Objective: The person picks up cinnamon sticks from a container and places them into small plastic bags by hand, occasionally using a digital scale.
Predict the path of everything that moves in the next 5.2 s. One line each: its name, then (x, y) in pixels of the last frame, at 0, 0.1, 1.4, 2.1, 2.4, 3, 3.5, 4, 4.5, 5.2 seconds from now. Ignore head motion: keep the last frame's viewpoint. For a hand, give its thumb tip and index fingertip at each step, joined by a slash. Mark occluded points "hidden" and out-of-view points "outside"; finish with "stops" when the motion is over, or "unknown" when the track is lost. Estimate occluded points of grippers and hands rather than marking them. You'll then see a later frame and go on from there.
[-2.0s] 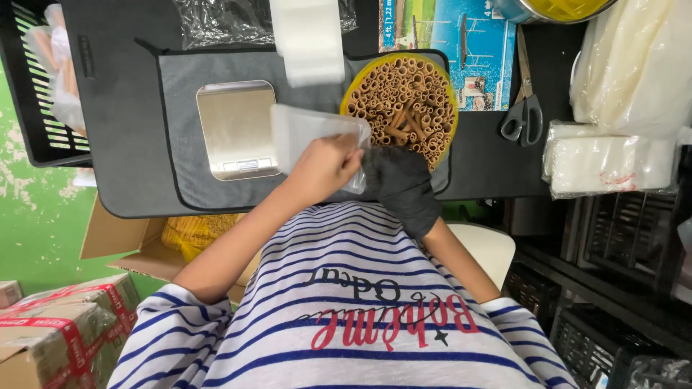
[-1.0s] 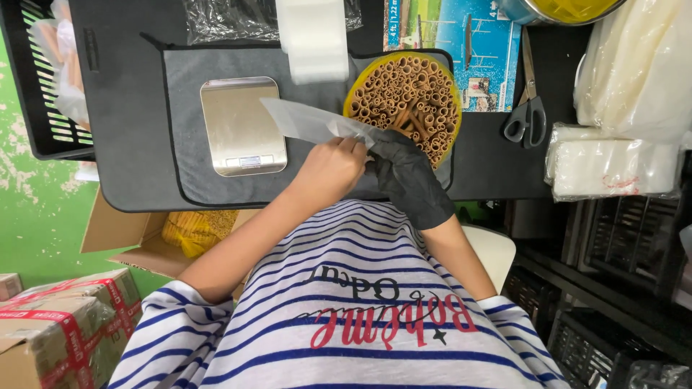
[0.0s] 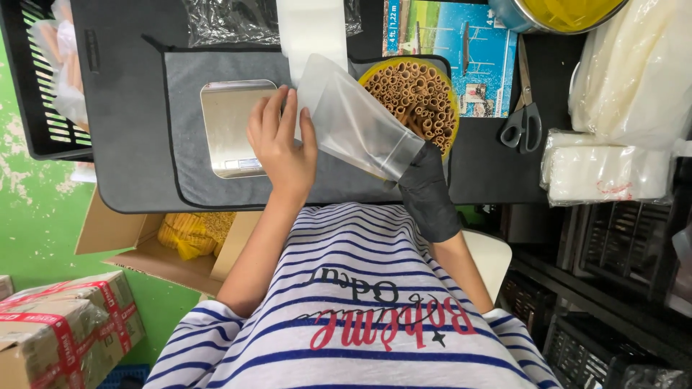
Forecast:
small clear plastic zip bag: (357, 121) (357, 122) (351, 153) (340, 164) (342, 165) (350, 166) (339, 156) (341, 160) (335, 158) (344, 158)
pair of cinnamon sticks: hidden hidden hidden hidden (404, 125) (426, 129) (371, 170) hidden hidden hidden
left hand: (301, 110)/(296, 91) (301, 111)/(297, 94) (295, 144)/(293, 140) (344, 187)/(328, 145) (349, 188)/(331, 144) (351, 187)/(341, 145) (349, 178)/(348, 132) (344, 182)/(331, 130) (339, 181)/(325, 129) (347, 183)/(337, 126)
right hand: (368, 169)/(378, 159) (367, 171)/(377, 160) (379, 169)/(384, 161) (419, 127)/(424, 120) (406, 145)/(409, 130) (443, 136)/(449, 127) (390, 145)/(396, 139) (381, 141)/(385, 122) (377, 136)/(388, 118) (382, 135)/(383, 120)

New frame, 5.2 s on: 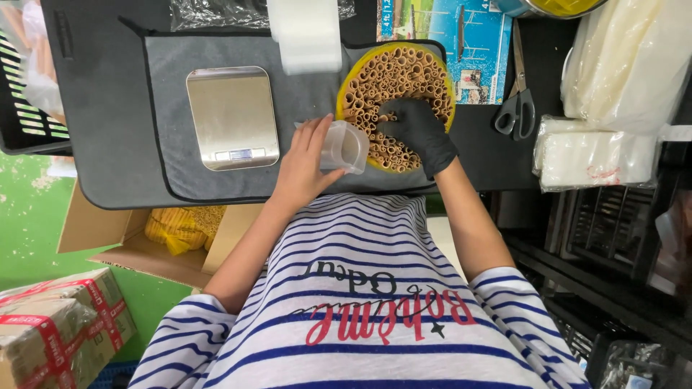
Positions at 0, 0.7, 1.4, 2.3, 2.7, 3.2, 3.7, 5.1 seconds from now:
small clear plastic zip bag: (341, 147) (341, 147) (321, 145) (338, 153) (336, 150) (338, 150) (348, 149) (312, 135)
small bunch of cinnamon sticks: hidden hidden hidden hidden hidden (402, 123) (417, 121) hidden
left hand: (344, 172)/(332, 114) (341, 168)/(335, 117) (337, 161)/(346, 131) (345, 178)/(325, 121) (343, 175)/(323, 118) (345, 174)/(325, 117) (349, 172)/(341, 117) (363, 169)/(378, 128)
right hand: (377, 123)/(378, 107) (412, 147)/(422, 125) (359, 155)/(359, 144) (364, 143)/(364, 107) (370, 130)/(370, 111) (407, 122)/(410, 111) (426, 123)/(434, 118) (366, 147)/(364, 137)

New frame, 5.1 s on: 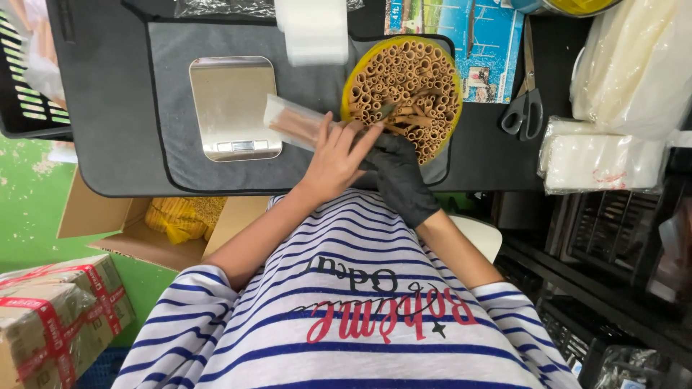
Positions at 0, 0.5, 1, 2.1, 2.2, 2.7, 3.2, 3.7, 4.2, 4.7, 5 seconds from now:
small clear plastic zip bag: (314, 129) (332, 146) (349, 151) (347, 159) (351, 161) (348, 163) (255, 115) (218, 107) (218, 107) (219, 107) (303, 127)
single cinnamon stick: hidden hidden hidden hidden hidden hidden hidden hidden (408, 120) (407, 120) (353, 143)
left hand: (364, 166)/(381, 124) (356, 138)/(368, 130) (329, 140)/(308, 139) (352, 177)/(343, 137) (349, 174)/(338, 143) (373, 187)/(342, 125) (277, 119)/(214, 90) (240, 111)/(122, 98) (232, 126)/(116, 88) (252, 128)/(218, 92) (309, 138)/(298, 107)
right hand: (368, 143)/(366, 132) (382, 157)/(388, 145) (393, 153)/(399, 143) (358, 167)/(357, 156) (371, 173)/(374, 159) (351, 163)/(357, 147) (419, 125)/(419, 112) (382, 129)/(381, 115) (421, 120)/(424, 105) (418, 123)/(428, 111) (374, 160)/(384, 137)

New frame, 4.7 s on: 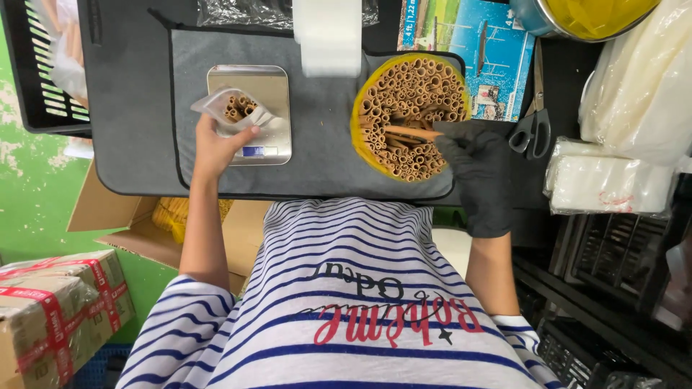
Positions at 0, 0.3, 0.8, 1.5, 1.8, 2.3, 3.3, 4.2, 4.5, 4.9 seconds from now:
small clear plastic zip bag: (235, 111) (314, 135) (345, 162) (372, 165) (373, 166) (363, 168) (339, 164) stops
single cinnamon stick: (416, 133) (363, 153) (346, 160) hidden hidden hidden hidden hidden hidden hidden
left hand: (265, 133)/(235, 97) (320, 145)/(311, 115) (345, 173)/(350, 148) (343, 151)/(347, 156) (344, 149)/(341, 161) (338, 150)/(352, 150) (320, 171)/(330, 139) (345, 177)/(347, 144) (346, 176)/(351, 143) (346, 176)/(353, 142)
right hand: (427, 135)/(437, 125) (382, 170)/(393, 148) (355, 170)/(362, 150) (396, 157)/(405, 157) (409, 162)/(416, 162) (378, 175)/(379, 164) (402, 136)/(409, 132) (363, 165)/(360, 149) (358, 165)/(355, 151) (353, 174)/(355, 172)

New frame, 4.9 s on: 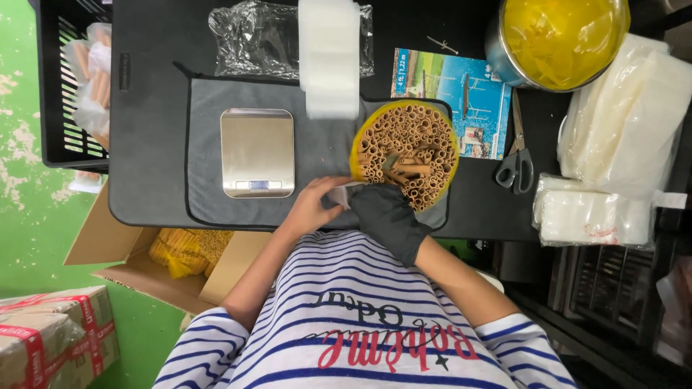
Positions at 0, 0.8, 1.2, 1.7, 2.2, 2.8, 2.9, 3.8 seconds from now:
small clear plastic zip bag: (343, 196) (239, 151) (240, 148) (240, 148) (240, 148) (240, 148) (240, 148) (270, 147)
left hand: (346, 207)/(353, 176) (260, 167)/(223, 143) (235, 175)/(157, 146) (221, 174)/(144, 140) (252, 189)/(203, 135) (240, 201)/(193, 158) (240, 199)/(192, 155) (287, 169)/(272, 150)
right hand: (352, 205)/(354, 204) (462, 172)/(457, 181) (482, 182)/(483, 158) (467, 178)/(473, 158) (410, 167)/(414, 162) (415, 174)/(417, 171) (419, 169)/(422, 162) (443, 137)/(445, 132)

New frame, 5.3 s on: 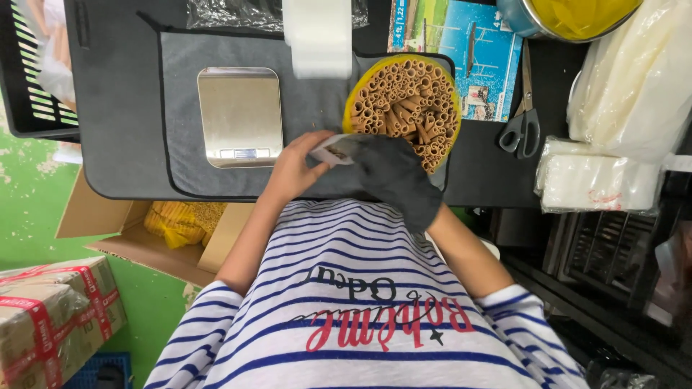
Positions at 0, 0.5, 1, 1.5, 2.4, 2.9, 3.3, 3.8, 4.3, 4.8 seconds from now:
small clear plastic zip bag: (337, 151) (217, 112) (222, 113) (222, 113) (303, 157) (318, 160) (318, 173) (303, 185) (300, 184) (3, 83)
left hand: (330, 167)/(336, 134) (239, 130)/(202, 94) (187, 161)/(143, 137) (198, 152)/(159, 125) (314, 146)/(317, 142) (319, 151)/(327, 147) (319, 162)/(332, 159) (297, 171)/(310, 161) (280, 171)/(294, 166) outside
right hand: (360, 144)/(365, 134) (398, 119)/(405, 104) (398, 130)/(409, 126) (396, 135)/(405, 126) (340, 143)/(345, 135) (340, 153)/(342, 144) (336, 162)/(334, 150) (326, 179)/(332, 161) (325, 163)/(336, 151) (367, 174)/(389, 111)

